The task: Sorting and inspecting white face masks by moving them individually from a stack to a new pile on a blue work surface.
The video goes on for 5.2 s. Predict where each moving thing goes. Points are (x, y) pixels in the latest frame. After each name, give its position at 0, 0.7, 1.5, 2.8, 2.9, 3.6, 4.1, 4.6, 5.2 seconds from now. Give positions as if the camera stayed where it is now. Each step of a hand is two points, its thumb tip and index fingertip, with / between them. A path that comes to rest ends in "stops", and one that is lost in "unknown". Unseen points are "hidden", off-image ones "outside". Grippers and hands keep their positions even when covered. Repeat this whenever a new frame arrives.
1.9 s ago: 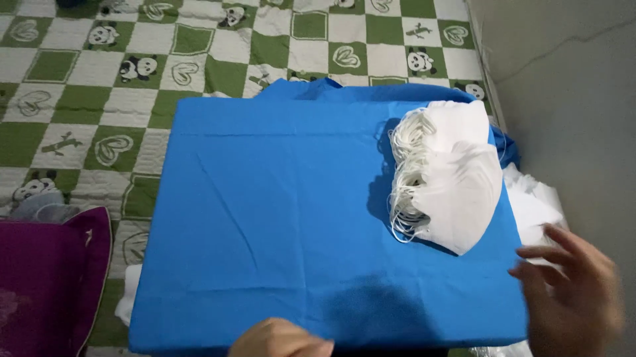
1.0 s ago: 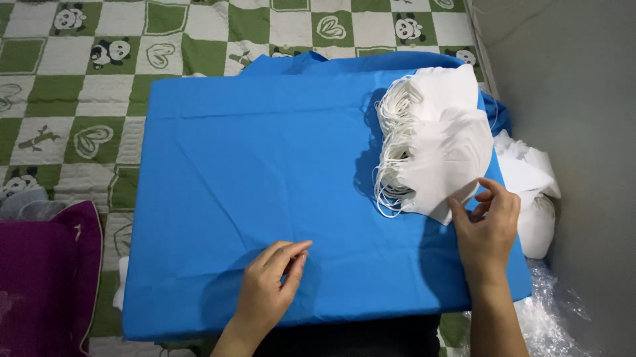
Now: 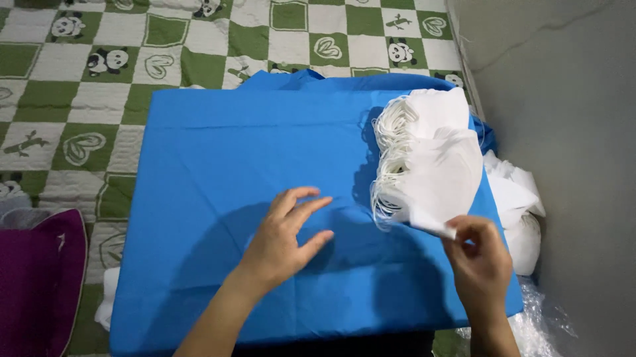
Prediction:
white face mask: (425, 214) (322, 216) (322, 203) (322, 203) (322, 203) (322, 203) (322, 203) hidden hidden
white face mask: hidden (443, 184) (443, 184) (361, 237) (351, 233) (312, 258) (317, 233) (336, 215) (329, 220)
white face mask: hidden hidden hidden (392, 200) (392, 200) (379, 227) (460, 240) stops
left hand: (330, 233)/(329, 201) (285, 214)/(287, 203) (285, 215)/(281, 196) (324, 262)/(313, 193) (311, 243)/(315, 206) (298, 268)/(289, 270) (305, 247)/(314, 225) (307, 227)/(303, 194) (272, 224)/(279, 205)
right hand: (444, 232)/(454, 235) (356, 223)/(349, 207) (449, 208)/(474, 191) (393, 255)/(401, 218) (386, 247)/(394, 209) (397, 239)/(416, 214) (488, 244)/(514, 223) (367, 217)/(375, 180) (357, 222)/(355, 200)

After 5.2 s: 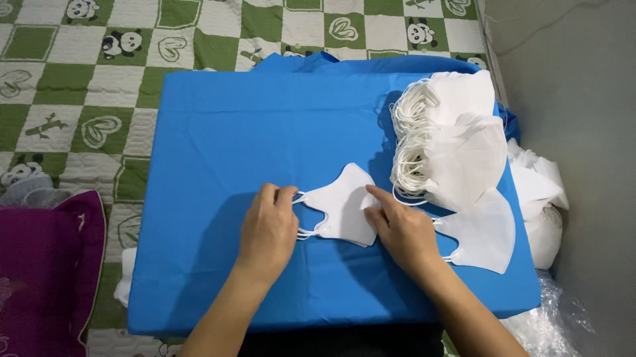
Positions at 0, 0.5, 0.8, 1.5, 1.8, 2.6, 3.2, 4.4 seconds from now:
white face mask: (481, 233) (481, 233) (481, 233) (474, 243) (454, 249) (372, 228) (338, 209) (341, 212)
stack of white face masks: (451, 163) (451, 163) (451, 163) (451, 163) (451, 163) (451, 163) (451, 163) (484, 170)
left hand: (285, 210)/(292, 191) (283, 218)/(281, 202) (287, 211)/(278, 196) (308, 216)/(306, 201) (369, 244)/(371, 223) (304, 225)/(309, 206) (286, 213)/(286, 197) (292, 212)/(286, 195)
right hand: (371, 210)/(369, 188) (362, 215)/(358, 196) (485, 224)/(500, 201) (516, 254)/(510, 251) (473, 244)/(488, 233) (406, 226)/(415, 194) (369, 203)/(360, 192) (458, 207)/(458, 185)

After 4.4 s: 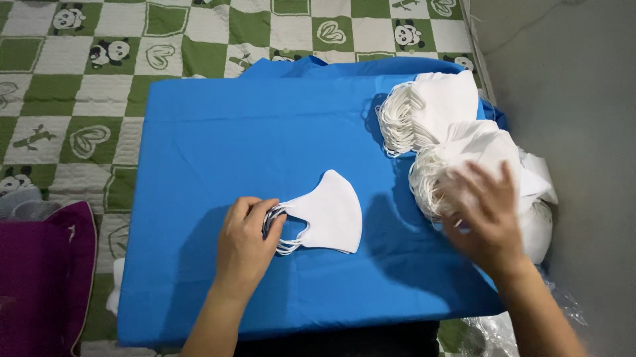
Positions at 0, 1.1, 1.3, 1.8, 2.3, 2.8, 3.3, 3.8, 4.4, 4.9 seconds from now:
white face mask: hidden (494, 217) (415, 259) (341, 220) (325, 213) (327, 215) (329, 214) (329, 214) (329, 214) hidden
white face mask: hidden hidden (481, 176) (481, 176) (481, 176) (481, 176) (481, 176) (481, 176) (466, 191) (336, 211)
stack of white face masks: (467, 169) (446, 171) stops
left hand: (281, 217)/(274, 200) (284, 220)/(279, 199) (305, 272)/(304, 200) (283, 217)/(282, 193) (271, 217)/(272, 198) (276, 222)/(277, 204) (282, 219)/(275, 198) (279, 215)/(274, 196) (279, 217)/(282, 201) (288, 222)/(290, 188)
right hand: (444, 206)/(442, 184) (495, 229)/(508, 210) (432, 267)/(434, 242) (369, 226)/(384, 178) (350, 220)/(347, 201) (359, 223)/(351, 201) (502, 205)/(526, 179) (492, 200)/(516, 176) (479, 220)/(509, 183) (374, 225)/(366, 201)

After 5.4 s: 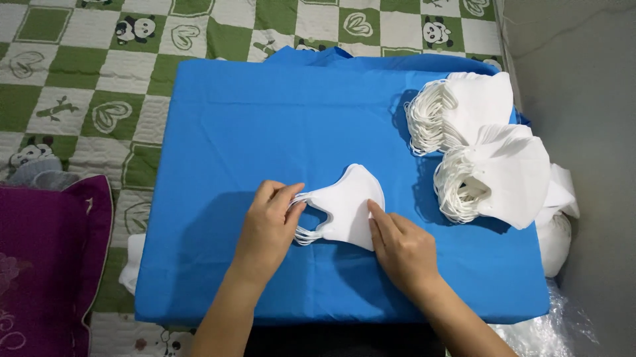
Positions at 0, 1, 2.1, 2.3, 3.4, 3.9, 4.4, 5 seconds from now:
white face mask: (513, 183) (513, 183) (372, 208) (357, 207) stops
white face mask: hidden hidden (514, 181) (514, 181) (514, 181) (514, 181) (513, 181) (527, 181)
left hand: (301, 206)/(302, 186) (303, 201)/(287, 172) (318, 218)/(318, 182) (308, 206)/(308, 182) (303, 198)/(294, 176) (299, 199)/(294, 177) (303, 200)/(297, 179) (304, 201)/(300, 180)
right hand: (374, 219)/(370, 205) (518, 202)/(545, 186) (403, 235)/(401, 205) (385, 228)/(383, 200) (504, 206)/(525, 183) (515, 201)/(533, 192) (511, 203)/(555, 179) (514, 199)/(571, 179)

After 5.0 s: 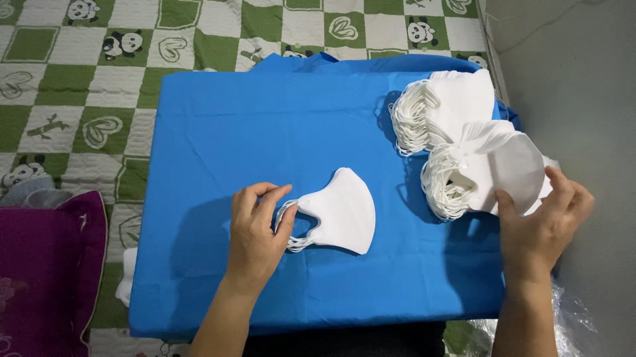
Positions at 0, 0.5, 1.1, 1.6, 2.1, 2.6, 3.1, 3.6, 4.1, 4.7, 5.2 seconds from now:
white face mask: (510, 175) (486, 194) (338, 214) (336, 212) (341, 209) (341, 209) (341, 209) hidden hidden hidden hidden
white face mask: hidden hidden (497, 176) (497, 176) (497, 176) (499, 177) (399, 231) (339, 213) stops
left hand: (293, 205)/(288, 185) (308, 212)/(301, 190) (291, 208)/(294, 188) (289, 215)/(290, 203) (296, 207)/(290, 189) (290, 203)/(291, 192) (322, 258)/(323, 194) (291, 208)/(293, 190) (290, 219)/(289, 198) (288, 205)/(281, 184) (288, 206)/(282, 184)
right hand: (502, 192)/(554, 170) (522, 203)/(525, 203) (379, 217)/(378, 187) (370, 218)/(360, 202) (517, 197)/(543, 177) (510, 196)/(521, 192) (429, 252)/(425, 233) (369, 223)/(365, 197) (365, 229)/(357, 206) (513, 197)/(536, 178) (502, 197)/(513, 190)

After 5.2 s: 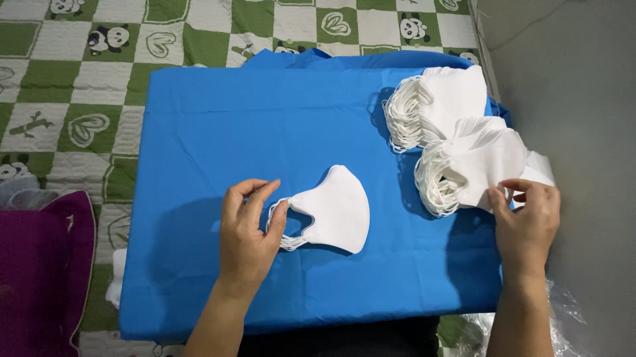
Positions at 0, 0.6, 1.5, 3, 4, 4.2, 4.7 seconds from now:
white face mask: (493, 171) (494, 170) (350, 207) (336, 211) stops
white face mask: hidden hidden (485, 172) (485, 172) (502, 178) (505, 178) (500, 176)
left hand: (283, 203)/(277, 181) (285, 205)/(280, 182) (294, 215)/(296, 183) (285, 206)/(273, 180) (285, 206)/(278, 183) stops
right hand: (495, 191)/(506, 184) (492, 191)/(502, 182) (378, 222)/(368, 210) (491, 191)/(513, 175) (505, 196)/(547, 172) (511, 197)/(560, 171) (514, 196)/(544, 168)

